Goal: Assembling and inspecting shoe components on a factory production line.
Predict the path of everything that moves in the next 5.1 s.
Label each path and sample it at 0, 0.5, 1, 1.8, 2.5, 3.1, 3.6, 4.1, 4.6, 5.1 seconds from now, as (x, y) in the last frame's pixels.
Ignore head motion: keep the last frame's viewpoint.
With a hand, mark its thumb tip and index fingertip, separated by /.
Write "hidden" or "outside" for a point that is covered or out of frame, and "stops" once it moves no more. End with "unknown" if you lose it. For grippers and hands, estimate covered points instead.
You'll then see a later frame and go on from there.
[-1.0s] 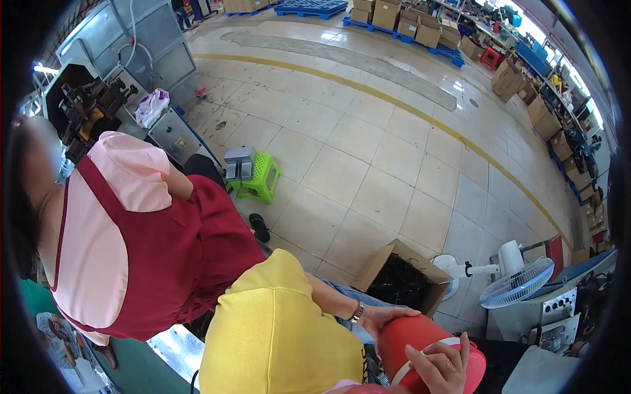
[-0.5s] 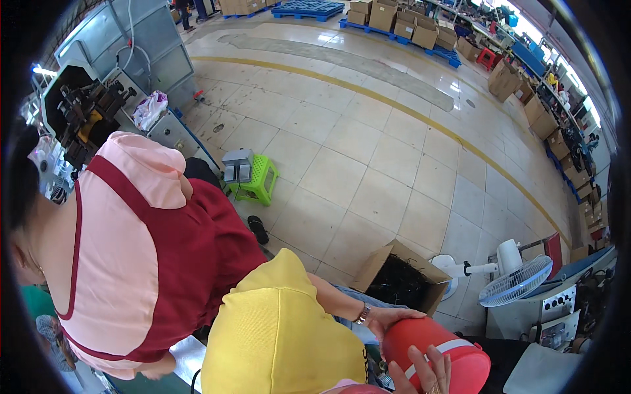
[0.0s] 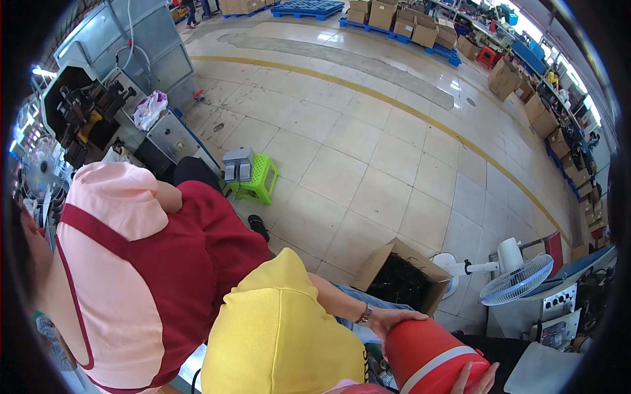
red thermos with white band: (434, 361) (427, 359) (400, 374) (400, 378) (393, 388) (402, 375) (406, 368) (412, 366) (413, 364) (400, 367)
left hand: (425, 313)/(423, 332) (420, 312)/(420, 332) (407, 330)/(405, 347) (403, 336)/(398, 354) (397, 333)/(394, 351) (400, 324)/(398, 342) (401, 328)/(400, 349) (408, 322)/(406, 345) (412, 319)/(409, 339) (403, 325)/(403, 349)
right hand: outside/(471, 359) (449, 392)/(483, 367) (418, 389)/(435, 368) outside/(424, 381) (394, 378)/(404, 375) (434, 387)/(465, 371) (396, 371)/(412, 368) (380, 390)/(392, 379) (438, 376)/(473, 349) (402, 375)/(418, 369)

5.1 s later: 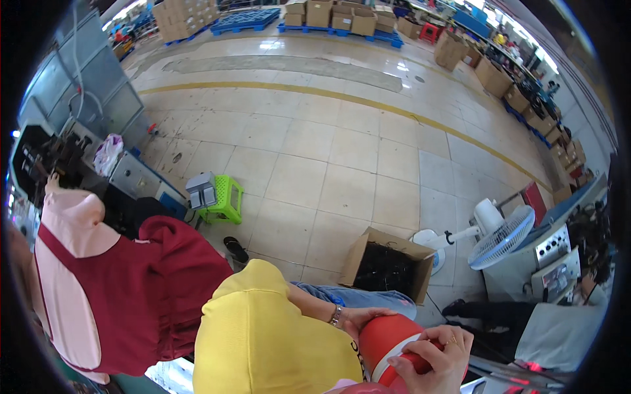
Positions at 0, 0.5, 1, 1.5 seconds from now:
red thermos with white band: (400, 352) (410, 367) (405, 361) (402, 355)
right hand: (399, 360)/(414, 350) (375, 393)/(382, 379) (437, 365)/(469, 335) (433, 350)/(441, 335)

